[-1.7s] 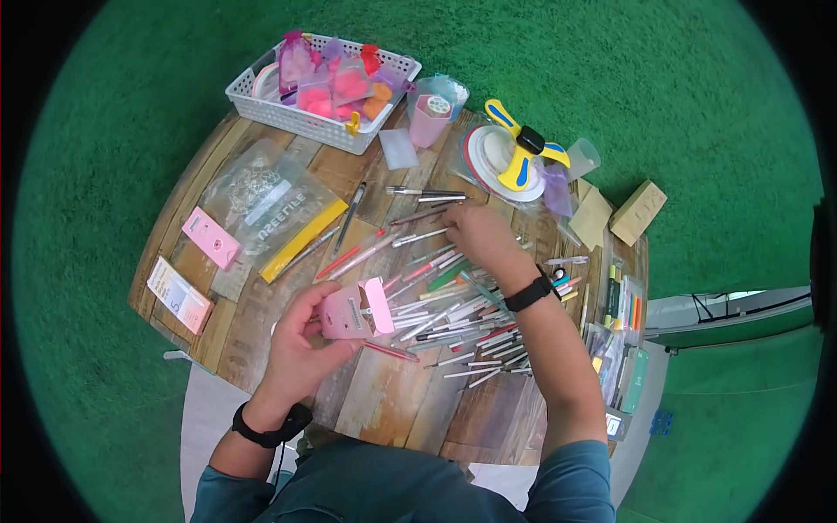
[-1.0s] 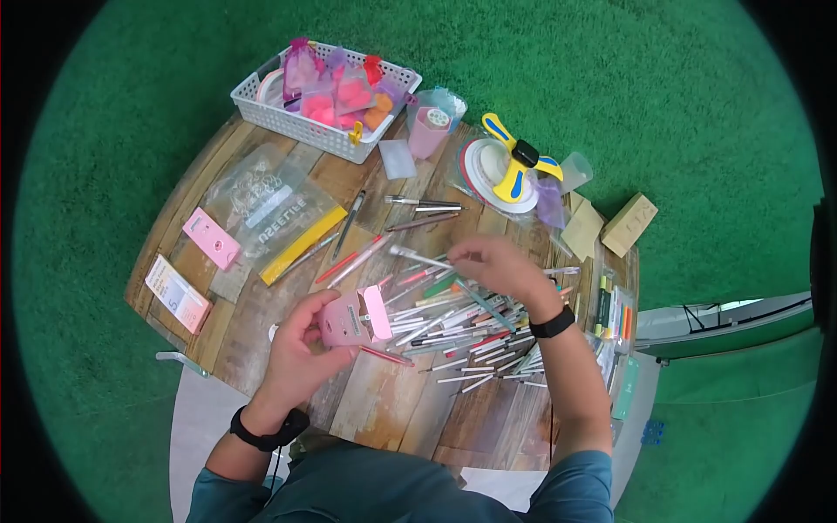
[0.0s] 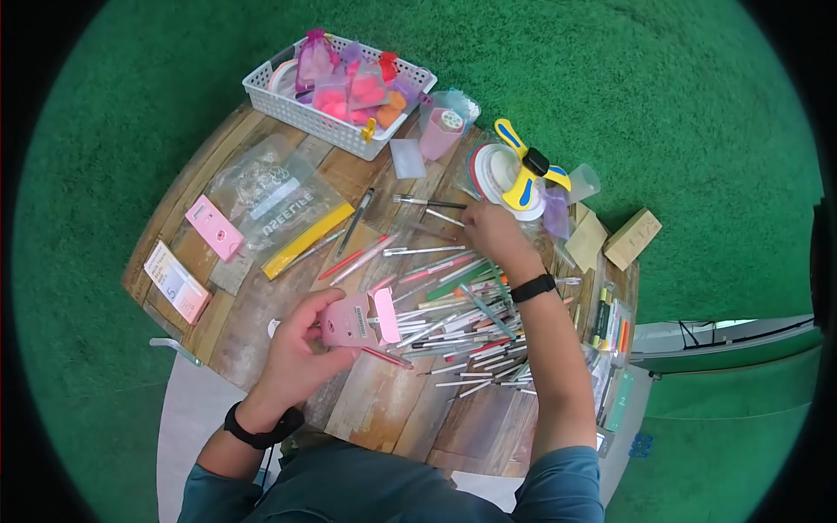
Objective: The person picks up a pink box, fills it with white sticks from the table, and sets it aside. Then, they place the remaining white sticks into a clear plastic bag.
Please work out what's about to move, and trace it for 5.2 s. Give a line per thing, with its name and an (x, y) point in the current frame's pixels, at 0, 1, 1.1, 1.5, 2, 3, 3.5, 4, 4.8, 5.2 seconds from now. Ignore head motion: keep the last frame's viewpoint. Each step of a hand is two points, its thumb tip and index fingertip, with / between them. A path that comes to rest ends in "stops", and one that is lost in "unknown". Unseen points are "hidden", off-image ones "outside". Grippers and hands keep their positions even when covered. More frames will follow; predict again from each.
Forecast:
pink box with open flap: (357, 320) (402, 341) (407, 344) (412, 353) (416, 352) (417, 344) (414, 348) (417, 355) (426, 362) (368, 294)
white stick: (446, 218) (544, 298) (541, 348) (490, 356) (415, 347) (506, 339) (509, 340) (512, 368) hidden hidden
left hand: (355, 354)/(342, 296) (390, 364)/(382, 316) (392, 365)/(387, 316) (401, 373)/(399, 325) (414, 368)/(412, 326) (405, 371)/(400, 321) (398, 365)/(397, 322) (395, 369)/(400, 329) (412, 389)/(415, 341) (378, 339)/(356, 278)
right hand: (470, 228)/(467, 223) (521, 299)/(505, 293) (512, 346)/(499, 330) (460, 368)/(457, 341) (438, 379)/(445, 345) (488, 378)/(488, 354) (492, 357)/(472, 343) (481, 373)/(479, 358) (485, 374)/(500, 346) (477, 301)/(475, 290)

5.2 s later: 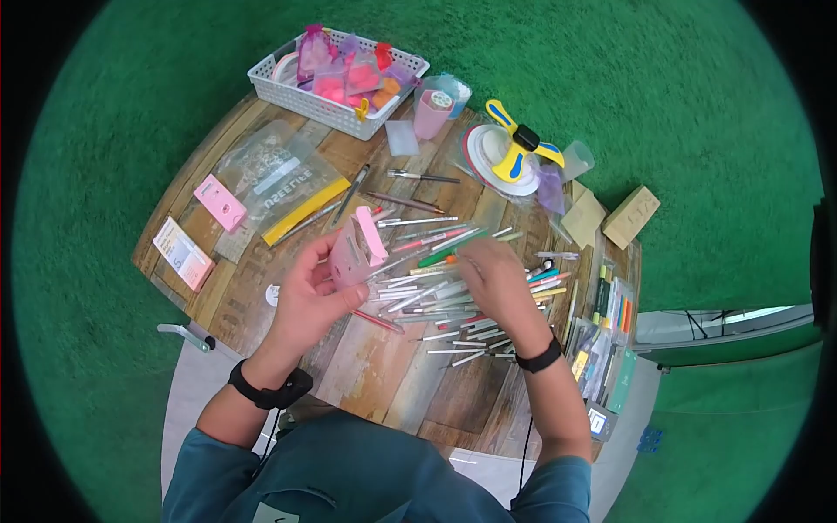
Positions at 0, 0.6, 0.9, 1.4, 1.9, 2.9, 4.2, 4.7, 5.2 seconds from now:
pink box with open flap: (356, 251) (359, 262) (362, 268) (375, 292) (395, 314) (411, 324) stops
white stick: hidden hidden hidden hidden (499, 220) (474, 351) (476, 334) (474, 340) hidden
left hand: (364, 293)/(346, 238) (362, 301)/(347, 247) (365, 306)/(351, 254) (373, 328)/(364, 276) (376, 332)/(375, 283) (397, 349)/(400, 300) (403, 353)/(406, 302) (406, 352)/(409, 302) (399, 347)/(406, 299)
right hand: (465, 264)/(463, 254) (468, 232)/(465, 228) (464, 228)/(462, 225) (468, 229)/(466, 228) (491, 247)/(492, 215) (455, 351)/(452, 335) (467, 338)/(475, 328) (461, 351)/(475, 320) (461, 344)/(465, 327)

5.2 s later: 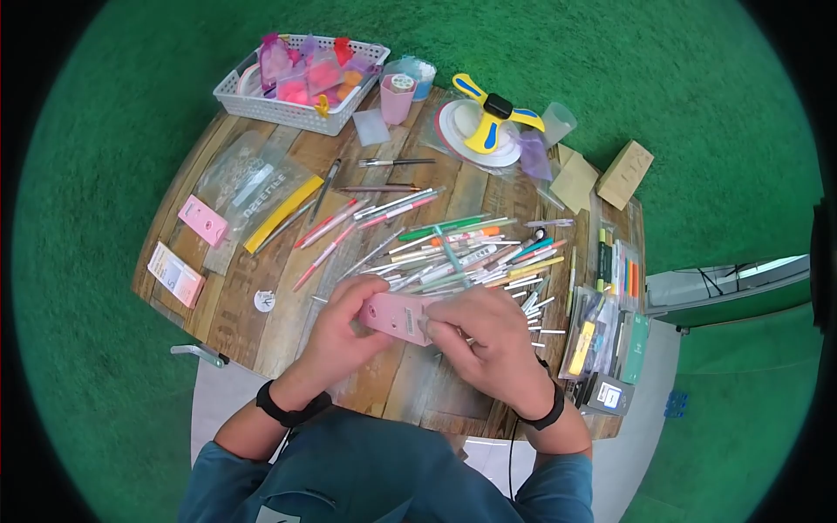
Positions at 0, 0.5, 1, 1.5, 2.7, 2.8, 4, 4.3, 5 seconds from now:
pink box with open flap: (398, 316) (317, 245) (298, 247) (347, 289) (386, 317) (387, 319) (327, 267) (328, 267) (320, 262)
white stick: hidden hidden hidden (409, 209) (429, 316) hidden hidden hidden hidden
left hand: (385, 337)/(384, 287) (334, 283)/(308, 230) (313, 281)/(288, 233) (340, 318)/(325, 269) (378, 341)/(375, 291) (382, 343)/(379, 293) (339, 307)/(320, 254) stops
right hand: (437, 328)/(436, 310) (444, 247)/(439, 241) (420, 231)/(426, 232) (426, 228)/(429, 226) (436, 335)/(444, 298) (431, 339)/(432, 307) (472, 284)/(457, 258) (440, 271)/(430, 257) (410, 243)/(411, 240)

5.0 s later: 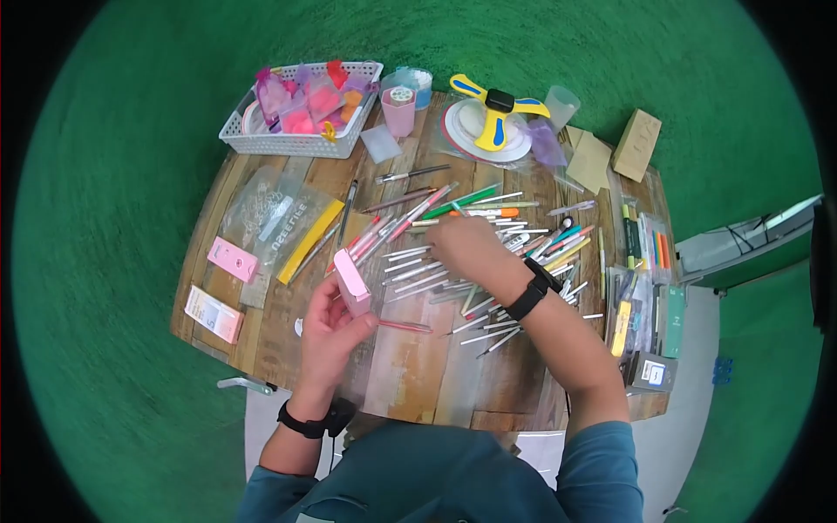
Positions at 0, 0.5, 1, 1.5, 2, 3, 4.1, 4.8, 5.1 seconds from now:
pink box with open flap: (352, 284) (345, 287) (345, 287) (354, 293) (390, 307) (408, 318) (420, 334) (413, 335) (412, 337)
white stick: (408, 252) (408, 252) (420, 203) hidden hidden hidden hidden hidden hidden
white stick: (405, 264) (405, 264) (405, 264) (407, 252) (454, 325) (438, 331) hidden hidden hidden
left hand: (376, 322)/(352, 273) (370, 325)/(347, 278) (370, 325)/(347, 278) (371, 326)/(347, 279) (378, 332)/(365, 286) (401, 339)/(390, 296) (407, 356)/(397, 308) (398, 353)/(391, 308) (399, 361)/(390, 313)
right hand: (438, 251)/(438, 248) (437, 259)/(440, 252) (442, 236)/(445, 233) (433, 260)/(439, 252) (504, 329)/(496, 322) (449, 328)/(449, 297) (443, 221)/(431, 205) (433, 204)/(426, 203) (437, 213)/(437, 207)

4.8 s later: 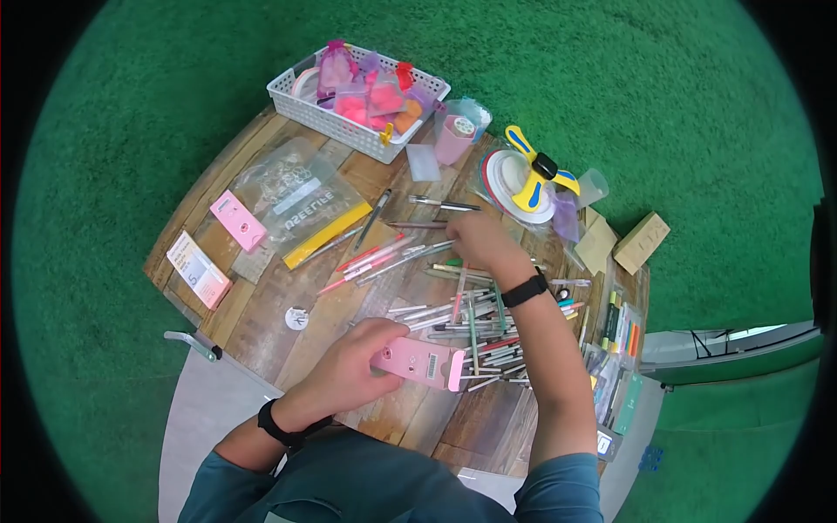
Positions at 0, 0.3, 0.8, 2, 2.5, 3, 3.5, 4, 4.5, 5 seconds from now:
pink box with open flap: (418, 362) (416, 363) (420, 371) (428, 389) (414, 387) (393, 355) (374, 321) (402, 332) (408, 350) (410, 353)
white pen with clear cap: hidden (432, 238) (470, 239) (431, 253) stops
white stick: hidden hidden hidden hidden hidden hidden (422, 308) (459, 362) hidden hidden
left hand: (398, 375)/(405, 331) (396, 383)/(401, 335) (399, 391)/(407, 342) (406, 390)/(424, 359) (390, 396)/(409, 355) (375, 380)/(387, 330) (370, 353)/(359, 293) (379, 347)/(384, 305) (393, 367)/(400, 322) (400, 374)/(404, 324)
right hand: (458, 240)/(450, 236) (461, 251)/(462, 245) (478, 259)/(471, 250) (496, 356)/(492, 339) (461, 333)/(457, 329) (436, 315)/(437, 314) (445, 326)/(452, 316) (484, 387)/(480, 376) (462, 372)/(468, 353) (455, 377)/(459, 357)

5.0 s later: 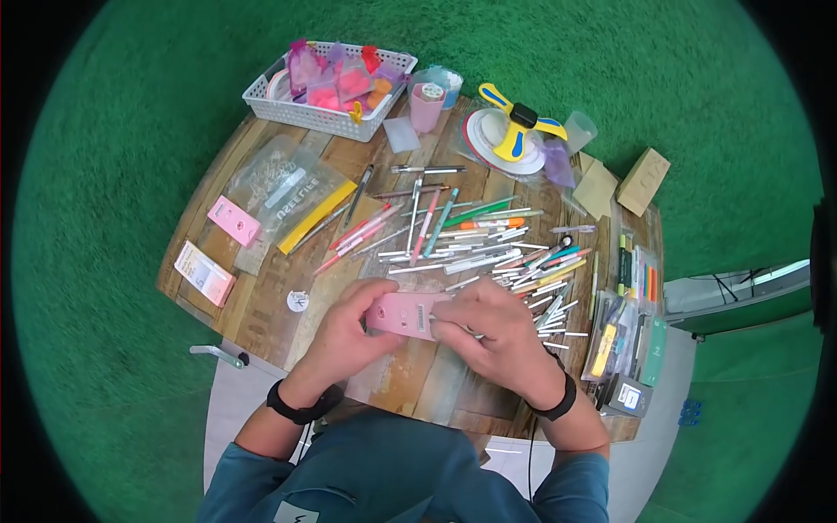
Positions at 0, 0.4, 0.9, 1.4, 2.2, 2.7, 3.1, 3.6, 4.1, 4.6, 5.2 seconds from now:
pink box with open flap: (404, 315) (358, 268) (354, 271) (380, 292) (401, 305) (399, 306) (400, 304) (363, 269) (365, 260) (396, 258) (387, 265)
white stick: (416, 269) (416, 269) (407, 275) (476, 272) (452, 305) (431, 298) hidden hidden hidden hidden hidden
left hand: (397, 338)/(394, 287) (367, 303)/(348, 250) (363, 308)/(344, 255) (363, 312)/(351, 263) (390, 329)/(381, 281) (391, 332)/(382, 284) (396, 338)/(387, 286) (376, 307)/(355, 256) (375, 303)/(360, 252) (400, 301)/(393, 253) (394, 306)/(384, 256)
right hand: (443, 330)/(442, 308) (472, 275)/(472, 267) (436, 271)/(437, 269) (458, 292)/(463, 255) (432, 307)/(436, 275) (441, 319)/(444, 292) (456, 305)/(459, 277) (477, 264)/(470, 250) (452, 269)/(444, 259) (494, 259)/(487, 252) (502, 265)/(491, 259)

